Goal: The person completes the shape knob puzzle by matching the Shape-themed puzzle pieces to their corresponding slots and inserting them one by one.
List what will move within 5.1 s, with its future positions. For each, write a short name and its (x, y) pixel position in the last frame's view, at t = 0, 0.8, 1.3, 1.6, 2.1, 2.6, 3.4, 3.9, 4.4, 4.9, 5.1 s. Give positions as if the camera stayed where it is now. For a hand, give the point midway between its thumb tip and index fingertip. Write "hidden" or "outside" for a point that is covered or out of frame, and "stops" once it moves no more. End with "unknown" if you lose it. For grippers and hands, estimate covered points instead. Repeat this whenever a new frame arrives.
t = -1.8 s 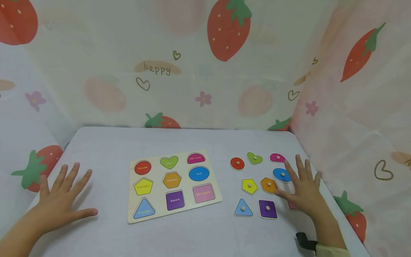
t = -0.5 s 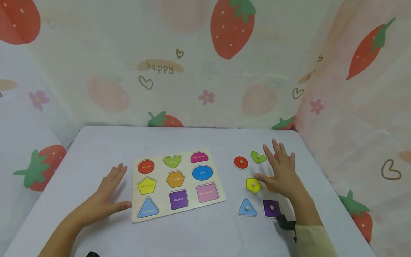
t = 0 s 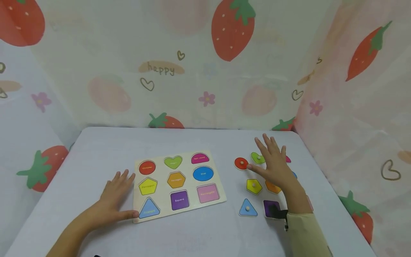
red circle puzzle piece: (241, 163) (241, 163) (241, 163) (242, 167) (241, 163) (233, 159) (190, 159) (166, 160) (149, 164) stops
left hand: (141, 189) (145, 196) stops
right hand: (246, 151) (239, 154) (236, 160) (236, 165) (236, 161) (228, 157) (188, 157) (167, 157) (152, 160) stops

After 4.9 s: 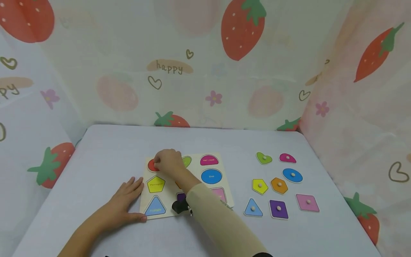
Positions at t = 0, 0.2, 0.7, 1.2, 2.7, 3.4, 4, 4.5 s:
right hand: (156, 161) (156, 161) (156, 161) (169, 160) (242, 143) (256, 150) (257, 154) (255, 151)

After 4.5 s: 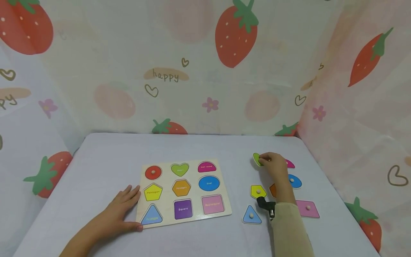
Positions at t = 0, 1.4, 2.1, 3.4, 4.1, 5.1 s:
green heart puzzle piece: (259, 159) (200, 158) (181, 166) stops
right hand: (254, 156) (198, 155) (182, 161) (178, 165) (183, 165) (229, 152)

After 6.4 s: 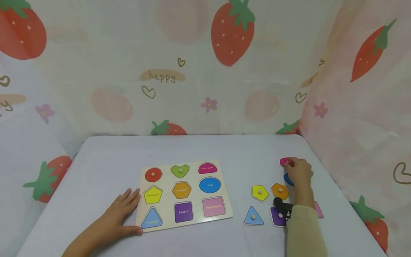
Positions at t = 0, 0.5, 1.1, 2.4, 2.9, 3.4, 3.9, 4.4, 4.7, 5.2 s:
magenta half-circle puzzle piece: (286, 162) (286, 163) (275, 147) (210, 157) (207, 164) (205, 168) stops
right hand: (279, 159) (280, 158) (269, 145) (208, 155) (206, 161) (203, 163) (204, 163) (204, 164) (210, 165) (231, 173)

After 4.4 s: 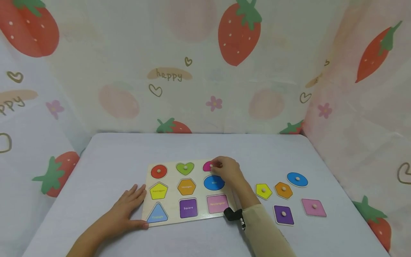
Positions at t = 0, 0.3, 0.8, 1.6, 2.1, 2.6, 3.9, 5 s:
yellow pentagon puzzle piece: (263, 191) (263, 191) (263, 191) (263, 191) (262, 191) (250, 183) (180, 183) (157, 190)
right hand: (209, 162) (215, 163) (235, 171) (254, 181) (255, 185) (243, 179) (179, 179) (157, 184)

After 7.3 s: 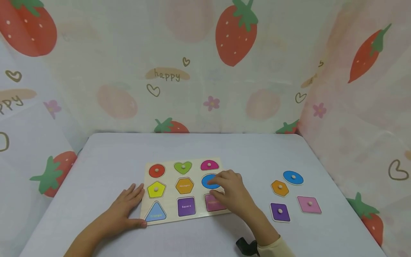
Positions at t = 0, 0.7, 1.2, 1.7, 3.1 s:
right hand: (207, 184) (237, 176) (257, 174) (269, 179) (268, 178)

